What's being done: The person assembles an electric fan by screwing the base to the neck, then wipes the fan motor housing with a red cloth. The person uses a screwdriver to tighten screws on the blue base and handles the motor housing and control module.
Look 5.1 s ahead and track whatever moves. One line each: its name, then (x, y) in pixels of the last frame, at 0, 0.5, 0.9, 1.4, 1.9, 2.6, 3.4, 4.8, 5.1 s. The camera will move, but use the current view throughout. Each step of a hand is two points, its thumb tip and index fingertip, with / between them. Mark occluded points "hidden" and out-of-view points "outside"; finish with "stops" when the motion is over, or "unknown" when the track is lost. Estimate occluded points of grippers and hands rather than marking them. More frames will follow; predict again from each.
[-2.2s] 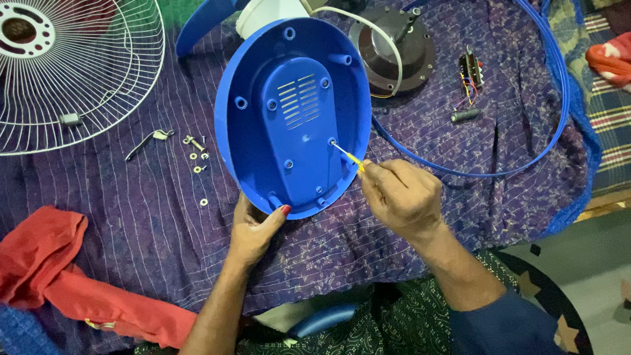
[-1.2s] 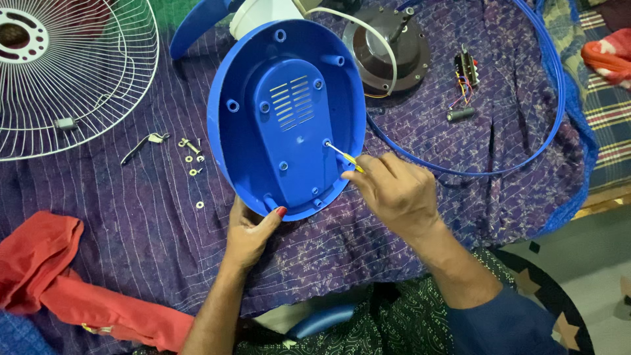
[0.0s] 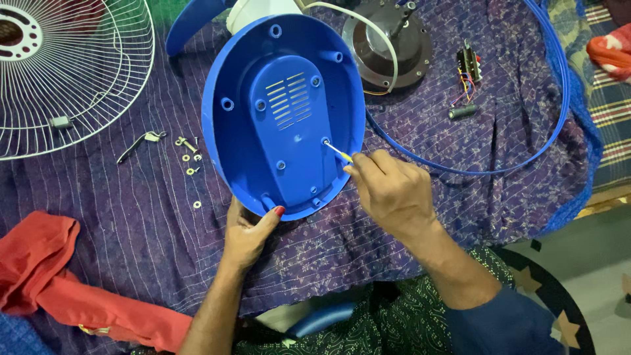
yellow screwdriver: (350, 159) (351, 159) (353, 159) (349, 158) (349, 159) (351, 154) (350, 163) (349, 161) (366, 160)
right hand: (346, 168)/(356, 156) (349, 165)/(358, 158) (343, 173)/(355, 151) (349, 164)/(356, 153) (353, 164)/(357, 156) (354, 164)/(360, 149) (349, 176)/(357, 164) (353, 163)/(357, 160) (370, 160)/(371, 153)

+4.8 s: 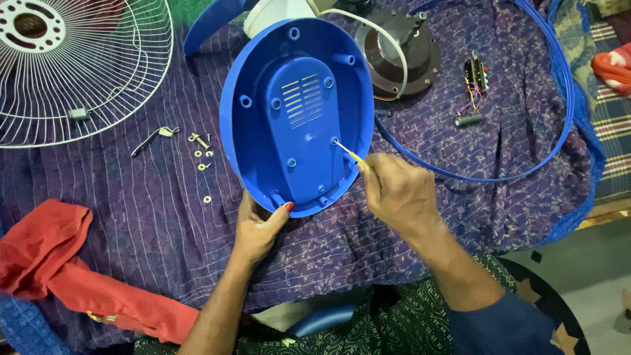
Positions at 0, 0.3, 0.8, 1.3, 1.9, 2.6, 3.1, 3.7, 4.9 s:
blue fan base with white neck: (297, 118) (296, 121) (293, 133) stops
yellow screwdriver: (360, 162) (377, 162) (368, 160) (350, 168) (347, 169) (364, 173) (348, 210) (387, 177) (322, 135)
small silver screw: (208, 137) (208, 137) (208, 137) (208, 137) (219, 155) (238, 186) (311, 207) (349, 169) (292, 117)
left hand: (289, 206)/(271, 174) (289, 208)/(272, 177) (216, 186)/(222, 168) (173, 199)/(175, 189) (203, 151)/(192, 144) (231, 196)/(228, 192) (311, 219)/(309, 193) (211, 187)/(189, 167) (256, 207)/(255, 173)
right hand: (365, 164)/(368, 161) (381, 162)/(383, 155) (369, 165)/(369, 153) (350, 172)/(350, 162) (349, 173)/(347, 161) (360, 176)/(363, 168) (322, 218)/(319, 207) (357, 173)/(357, 167) (295, 121)/(298, 111)

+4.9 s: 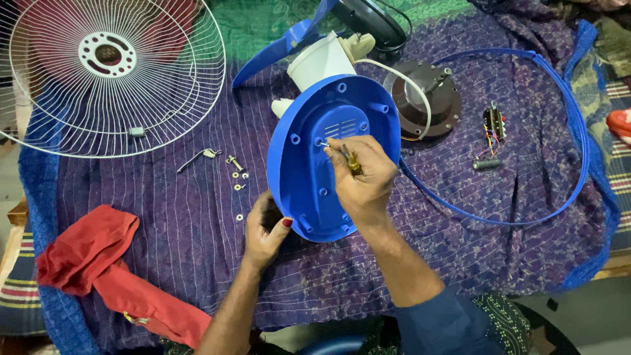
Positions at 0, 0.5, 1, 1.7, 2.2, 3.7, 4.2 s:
yellow screwdriver: (352, 161) (340, 161) (336, 159) (340, 158) (333, 158) (336, 156) (382, 167)
right hand: (329, 148)/(333, 140) (324, 148)/(325, 139) (327, 147)/(326, 139) (320, 147)/(327, 143) (317, 144)/(327, 144) (321, 145)/(336, 156) (378, 188)/(374, 157)

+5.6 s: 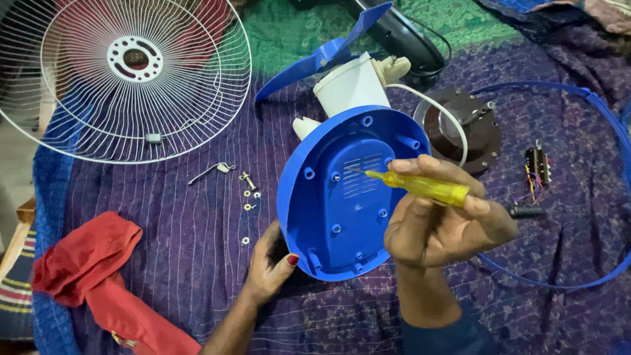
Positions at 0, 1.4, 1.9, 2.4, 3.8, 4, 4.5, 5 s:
yellow screwdriver: (409, 183) (376, 197) (372, 201) (370, 210) (366, 211) (358, 214) (363, 213) (363, 214)
right hand: (429, 186)/(474, 192) (381, 208)/(422, 203) (380, 213)/(418, 209) (371, 220)/(404, 220) (353, 223)/(391, 225) (356, 227)/(379, 227) (357, 220)/(376, 218) (353, 223)/(386, 226)

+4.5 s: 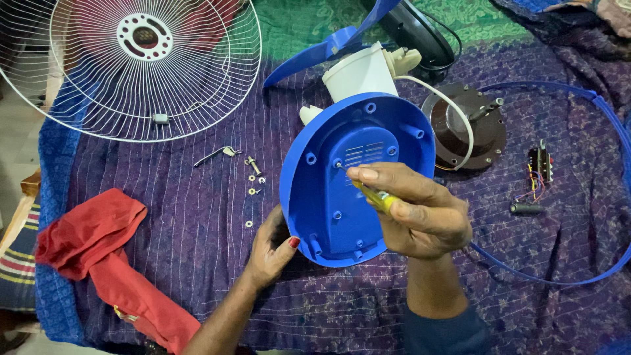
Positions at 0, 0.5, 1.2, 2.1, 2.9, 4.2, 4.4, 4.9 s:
yellow screwdriver: (374, 194) (374, 195) (371, 186) (381, 182) (392, 176) (375, 191) (371, 186) (355, 203)
left hand: (295, 241)/(302, 203) (297, 240)/(303, 204) (296, 239)/(303, 203) (299, 240)/(307, 206) (298, 241)/(308, 206) (307, 239)/(306, 205) (306, 237)/(304, 201) (308, 230)/(306, 204)
right hand: (366, 202)/(387, 198) (362, 205)/(397, 207) (363, 198)/(399, 197) (374, 196)/(411, 182) (389, 181)/(440, 168) (358, 199)/(407, 201) (365, 201)/(411, 199) (355, 207)/(367, 207)

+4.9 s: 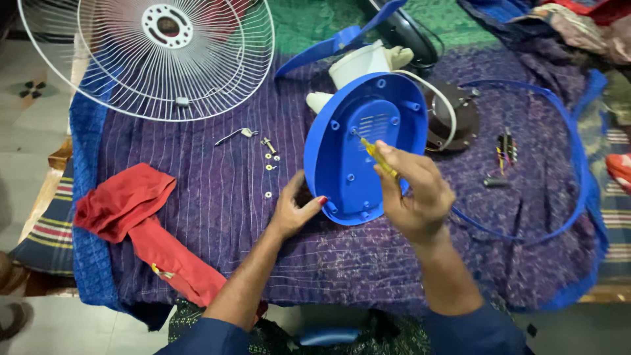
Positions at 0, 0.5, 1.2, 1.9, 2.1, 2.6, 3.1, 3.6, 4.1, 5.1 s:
blue fan base with white neck: (365, 148) (356, 163) (344, 189) (329, 216) (337, 215) (345, 209) (361, 211) (357, 211) (366, 204) (351, 207)
yellow screwdriver: (380, 158) (361, 162) (368, 206) (369, 241) (367, 243) (366, 247) (365, 245) (358, 241) (361, 245) (362, 245)
small silver screw: (353, 132) (353, 132) (336, 187) (321, 236) (323, 243) stops
left hand: (324, 199)/(321, 178) (326, 151)/(304, 110) (334, 207)/(307, 160) (311, 213)/(281, 168) (315, 224)/(284, 177) (326, 226)/(288, 173) (349, 194)/(356, 160) (332, 173)/(321, 140) (345, 191)/(325, 149) (306, 192)/(310, 137)
right hand: (377, 163)/(391, 158) (386, 189)/(371, 165) (390, 227)/(371, 208) (383, 251)/(368, 236) (381, 253)/(369, 236) (374, 260)/(358, 242) (380, 258)/(382, 248) (378, 258)/(371, 243) (364, 255)/(353, 244) (365, 257)/(356, 251)

